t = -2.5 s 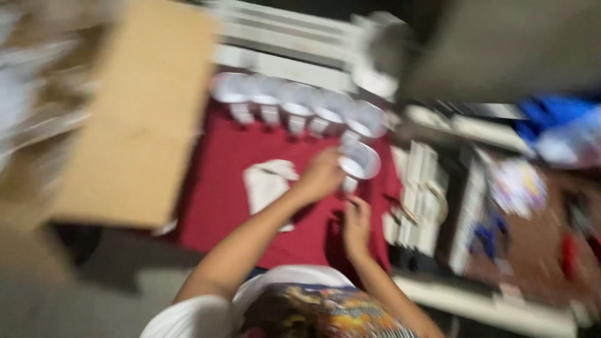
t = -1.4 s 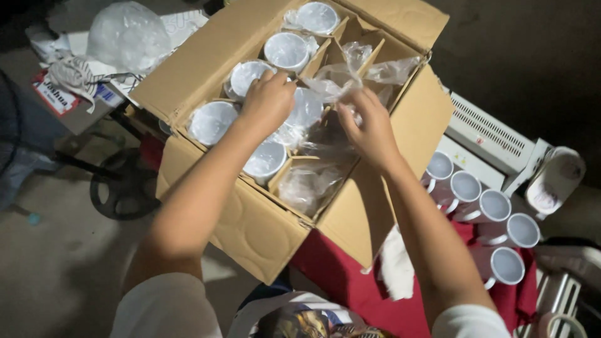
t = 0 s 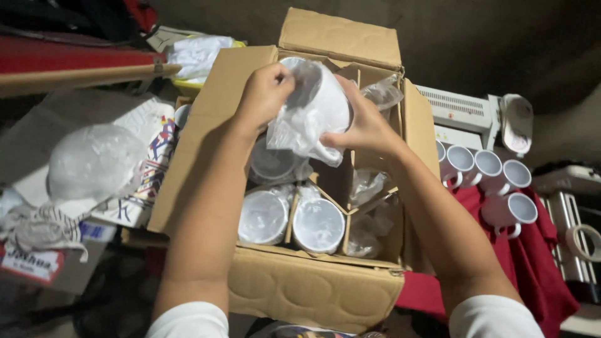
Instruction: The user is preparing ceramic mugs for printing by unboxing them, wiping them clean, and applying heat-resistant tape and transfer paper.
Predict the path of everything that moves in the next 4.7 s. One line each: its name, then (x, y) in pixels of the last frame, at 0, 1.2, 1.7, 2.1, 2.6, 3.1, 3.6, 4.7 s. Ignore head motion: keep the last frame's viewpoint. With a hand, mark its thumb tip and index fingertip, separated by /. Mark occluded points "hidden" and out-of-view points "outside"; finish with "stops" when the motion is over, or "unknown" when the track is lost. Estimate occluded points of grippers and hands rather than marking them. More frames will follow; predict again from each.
white ceramic mug: (315, 101) (298, 78) (318, 83) (314, 90) (326, 86) (346, 79) (356, 71) (318, 105)
clear plastic bag: (302, 127) (309, 71) (333, 70) (334, 92) (299, 84) (332, 102) (341, 111) (310, 214)
left hand: (294, 79)/(295, 80) (268, 83)/(299, 73) (325, 127)/(285, 62) (313, 115)/(282, 62) (247, 78)/(236, 58) (301, 114)/(306, 100) (322, 124)/(319, 97) (322, 210)/(312, 203)
right hand: (322, 146)/(328, 79) (360, 107)/(358, 88) (345, 93)/(334, 82) (341, 109)/(335, 105) (355, 94)/(344, 100) (376, 85)/(366, 84) (393, 88)/(373, 71) (364, 102)/(348, 104)

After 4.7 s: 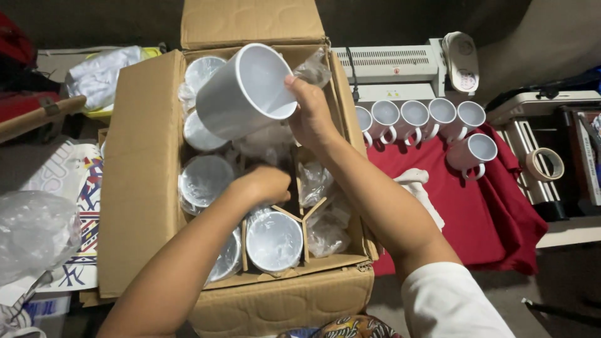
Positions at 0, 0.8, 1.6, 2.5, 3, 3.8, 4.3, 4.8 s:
white ceramic mug: (246, 91) (272, 84) (440, 195) (424, 192) (448, 181) (408, 210) (407, 225) (401, 202)
clear plastic bag: (274, 205) (266, 183) hidden hidden hidden hidden hidden hidden
white wiping cloth: (419, 192) (419, 192) (419, 192) (422, 224) (472, 205) (427, 181) (432, 202) (497, 203)
right hand: (291, 77)/(277, 83) (321, 80)/(293, 97) (459, 201)/(448, 210) (425, 203)/(420, 214) (466, 226)/(456, 213) (405, 214)/(415, 202) (415, 232)/(427, 232) (485, 202)/(480, 182)

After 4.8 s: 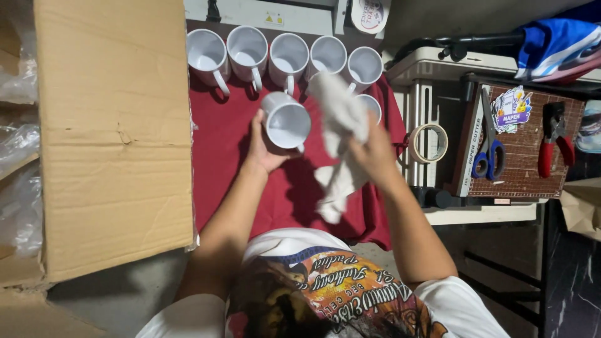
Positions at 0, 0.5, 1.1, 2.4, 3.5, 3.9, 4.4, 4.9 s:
white ceramic mug: (285, 122) (291, 112) (304, 111) (314, 113) (264, 94) (269, 96) (293, 124) (304, 124)
white wiping cloth: (341, 141) (326, 135) (288, 180) (305, 154) (322, 153) (367, 118) (313, 149) (307, 174)
left hand: (258, 110)/(288, 111) (278, 109)/(277, 98) (292, 118)/(268, 85) (280, 101)/(276, 85) (227, 79)/(267, 73) (232, 84)/(272, 76) (304, 123)/(274, 93) (316, 136)/(276, 87)
right hand: (346, 138)/(348, 113) (275, 173)/(289, 127) (333, 145)/(301, 114) (302, 152)/(295, 131) (349, 135)/(339, 110) (374, 123)/(374, 100) (328, 91)/(313, 80) (334, 99)/(317, 93)

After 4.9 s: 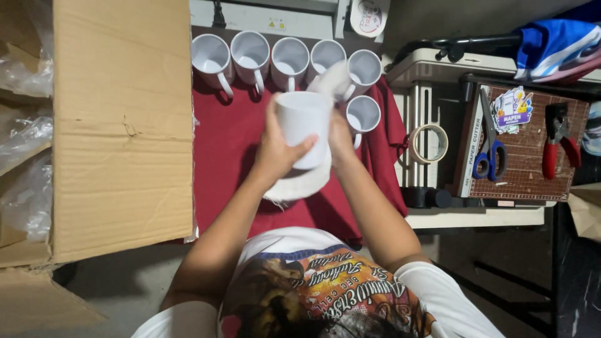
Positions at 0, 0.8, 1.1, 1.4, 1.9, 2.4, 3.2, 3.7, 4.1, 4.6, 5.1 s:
white ceramic mug: (303, 129) (291, 139) (281, 134) (293, 141) (295, 139) (302, 127) (305, 151) (301, 121) (279, 88) (285, 96) (286, 89)
white wiping cloth: (308, 178) (323, 164) (328, 151) (313, 181) (332, 122) (335, 122) (314, 119) (332, 130) (330, 137) (337, 142) (324, 112)
left hand: (315, 139)/(275, 94) (290, 136)/(262, 105) (267, 131)/(259, 106) (285, 147)/(266, 98) (307, 164)/(265, 106) (304, 159)/(279, 115) (289, 143)/(284, 118) (269, 124)/(283, 126) (263, 114)/(269, 114) (270, 121)/(278, 119) (261, 112)/(276, 108)
right hand: (333, 105)/(317, 101) (337, 106)/(323, 105) (345, 113)/(323, 112) (319, 124)/(301, 119) (327, 121)/(303, 123) (339, 107)/(320, 107) (316, 139)/(308, 131) (343, 110)/(315, 104) (365, 125)/(335, 113) (373, 126)/(350, 113) (318, 131)/(317, 123)

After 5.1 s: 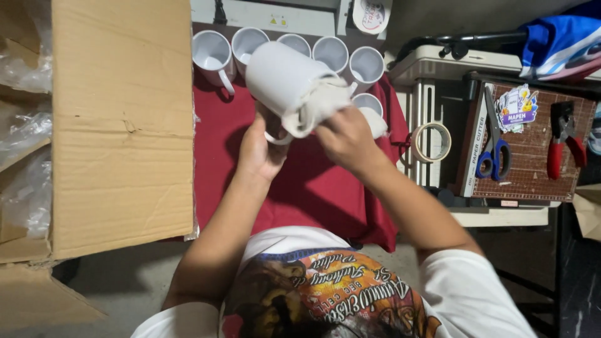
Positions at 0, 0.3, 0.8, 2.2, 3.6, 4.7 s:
white ceramic mug: (285, 81) (298, 91) (301, 100) (279, 83) (264, 89) (294, 118)
white wiping cloth: (324, 105) (313, 129) (299, 160) (316, 110) (304, 161) (319, 188)
left hand: (259, 105)/(275, 101) (258, 103)/(275, 106) (265, 106)/(275, 109) (255, 101)/(268, 97) (243, 108)/(253, 102) (260, 121)/(273, 129)
right hand: (318, 125)/(316, 116) (295, 114)/(286, 101) (297, 127)/(290, 105) (318, 128)/(313, 118) (317, 139)/(307, 120) (288, 137)/(314, 95)

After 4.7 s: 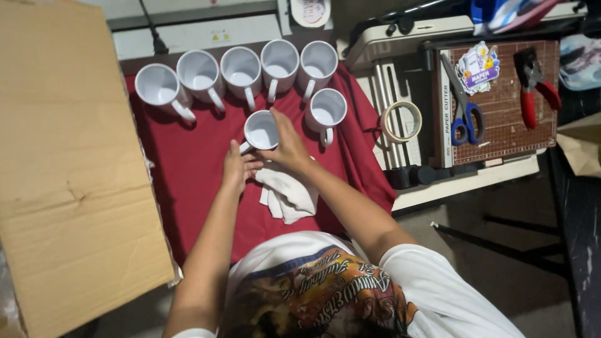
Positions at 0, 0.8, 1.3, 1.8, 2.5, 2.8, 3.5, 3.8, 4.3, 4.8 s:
roll of cream tape: (401, 122) (407, 119) (309, 151) (283, 142) (262, 134) (255, 135) (274, 137) (281, 155) (284, 158) (273, 162)
blue-handled scissors: (463, 107) (463, 107) (463, 107) (463, 107) (463, 107) (463, 107) (463, 107) (463, 107) (465, 108) (364, 140)
left hand: (233, 142)/(248, 146) (257, 147)/(249, 133) (300, 159)/(303, 138) (261, 157)/(259, 140) (283, 167)/(273, 158) (280, 165)/(272, 155) (284, 155)/(283, 146) (281, 150)/(283, 146) (276, 144)/(277, 134) (266, 151)/(267, 139)
right hand: (259, 151)/(273, 106) (384, 133)/(396, 130) (315, 165)/(311, 141) (299, 163)/(301, 126) (289, 152)/(287, 131) (287, 143)/(286, 135) (288, 151)/(291, 144) (322, 143)/(326, 121) (467, 134)/(479, 119) (392, 167)/(386, 139)

